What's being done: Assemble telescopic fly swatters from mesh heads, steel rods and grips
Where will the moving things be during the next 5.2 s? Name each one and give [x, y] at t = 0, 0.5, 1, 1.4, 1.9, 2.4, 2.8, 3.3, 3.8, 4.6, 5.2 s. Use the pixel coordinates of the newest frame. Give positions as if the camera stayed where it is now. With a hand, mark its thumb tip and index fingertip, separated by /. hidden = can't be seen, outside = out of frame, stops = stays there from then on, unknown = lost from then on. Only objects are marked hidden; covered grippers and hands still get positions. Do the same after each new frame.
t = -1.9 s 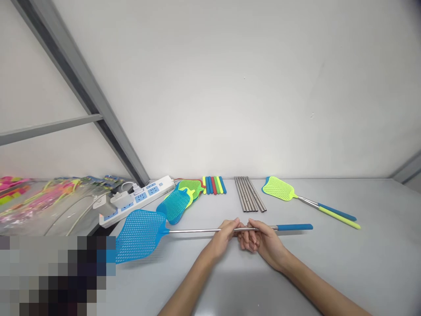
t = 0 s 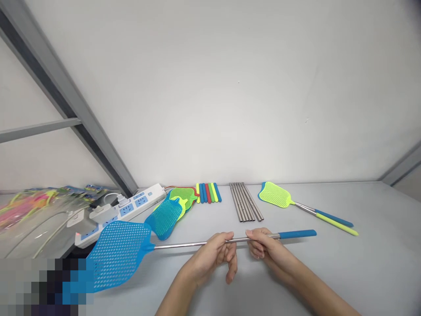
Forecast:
blue telescopic fly swatter: [195, 244] [195, 243] [192, 239] [191, 237] [191, 236] [193, 229] [193, 229] [191, 228] [189, 229] [196, 227] [200, 226]
left hand: [231, 234]/[229, 260] [231, 233]/[224, 254] [225, 230]/[216, 250] [223, 228]/[212, 248] [222, 227]/[210, 246] [218, 222]/[207, 243] [220, 218]/[208, 243] [218, 215]/[209, 240] [213, 213]/[212, 239] [195, 213]/[213, 234] [205, 216]/[212, 230]
right hand: [249, 232]/[266, 250] [251, 229]/[268, 242] [256, 224]/[273, 236] [259, 222]/[276, 233] [261, 221]/[278, 230] [259, 221]/[273, 236] [262, 215]/[271, 234] [259, 218]/[267, 237] [255, 221]/[266, 242] [259, 219]/[271, 236] [258, 221]/[268, 239]

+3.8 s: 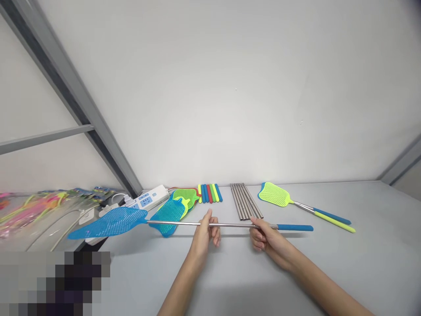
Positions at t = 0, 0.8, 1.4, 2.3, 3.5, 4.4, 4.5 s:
blue telescopic fly swatter: [191, 224] [198, 222] [201, 222] [200, 223] [190, 224] [185, 225] [185, 225]
left hand: [213, 209]/[212, 234] [197, 210]/[214, 229] [206, 213]/[213, 226] [213, 212]/[215, 227] [202, 210]/[204, 228] [187, 209]/[194, 228] [186, 209]/[193, 227]

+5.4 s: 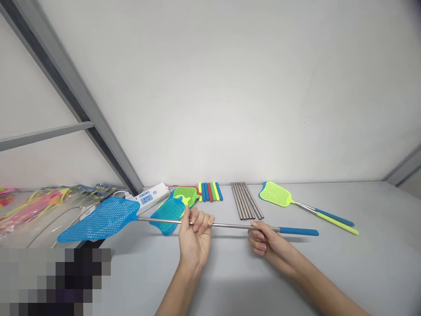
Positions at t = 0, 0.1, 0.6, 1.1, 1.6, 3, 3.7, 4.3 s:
blue telescopic fly swatter: [186, 222] [184, 221] [183, 225] [182, 229] [175, 225] [168, 228] stops
left hand: [190, 207]/[193, 224] [198, 208]/[199, 224] [226, 220]/[228, 236] [213, 217]/[219, 238] [210, 214]/[216, 235] [202, 214]/[208, 233] [199, 213]/[204, 232] [195, 213]/[199, 233]
right hand: [255, 221]/[265, 238] [254, 221]/[263, 239] [248, 229]/[251, 249] [244, 237]/[250, 259] [245, 236]/[256, 256] [246, 235]/[258, 254] [247, 234]/[260, 251] [248, 234]/[260, 250]

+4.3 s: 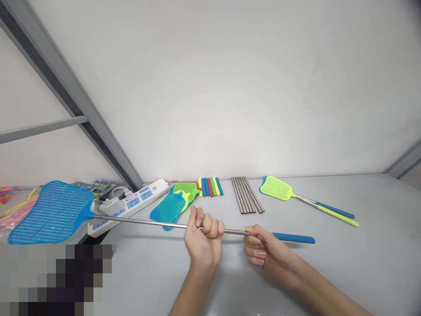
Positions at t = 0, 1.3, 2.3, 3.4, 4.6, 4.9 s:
blue telescopic fly swatter: [166, 224] [169, 226] [171, 234] [175, 230] [175, 225] [174, 225]
left hand: [195, 207]/[199, 227] [205, 209]/[208, 226] [243, 223]/[242, 250] [232, 222]/[221, 238] [224, 218]/[212, 234] [222, 217]/[210, 233]
right hand: [248, 227]/[260, 242] [254, 217]/[262, 244] [251, 222]/[263, 247] [255, 220]/[273, 234] [263, 213]/[282, 226] [266, 212]/[284, 225]

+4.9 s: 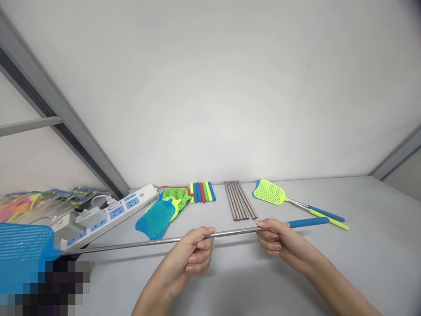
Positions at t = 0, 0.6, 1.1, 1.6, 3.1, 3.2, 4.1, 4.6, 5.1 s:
blue telescopic fly swatter: [159, 241] [157, 241] [160, 237] [174, 224] [169, 247] [167, 247] [158, 236] [172, 239] [169, 232]
left hand: [213, 229]/[199, 248] [209, 228]/[197, 247] [212, 216]/[210, 251] [244, 226]/[244, 229] [226, 251]/[220, 267] [226, 250]/[220, 267] [218, 241]/[207, 251] [238, 236]/[229, 245] [260, 237]/[251, 240]
right hand: [259, 222]/[278, 235] [263, 220]/[282, 234] [267, 214]/[286, 230] [269, 210]/[285, 228] [298, 233]/[323, 254] [297, 233]/[322, 253] [275, 222]/[297, 243] [281, 220]/[292, 243] [269, 227]/[277, 252]

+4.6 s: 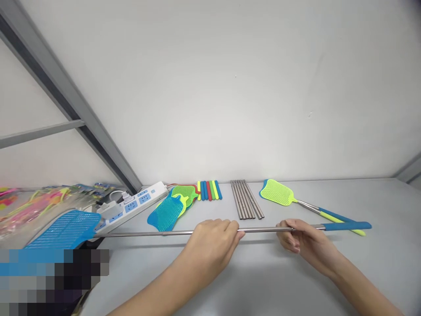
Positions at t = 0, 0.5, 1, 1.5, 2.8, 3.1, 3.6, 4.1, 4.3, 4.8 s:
blue telescopic fly swatter: [179, 233] [176, 226] [168, 223] [166, 218] [167, 220] [165, 220] [164, 221] [166, 223] [167, 224] [169, 225]
left hand: [242, 234]/[233, 242] [264, 236]/[255, 239] [268, 237]/[253, 243] [257, 230]/[238, 236] [246, 229]/[225, 236] [245, 228]/[223, 236] [241, 227]/[220, 237] stops
right hand: [287, 220]/[298, 244] [274, 227]/[282, 251] [267, 224]/[282, 250] [261, 219]/[282, 239] [272, 217]/[291, 239] [274, 217]/[292, 234] [277, 217]/[297, 233] [283, 215]/[304, 231] [288, 215]/[308, 230] [297, 216]/[317, 231]

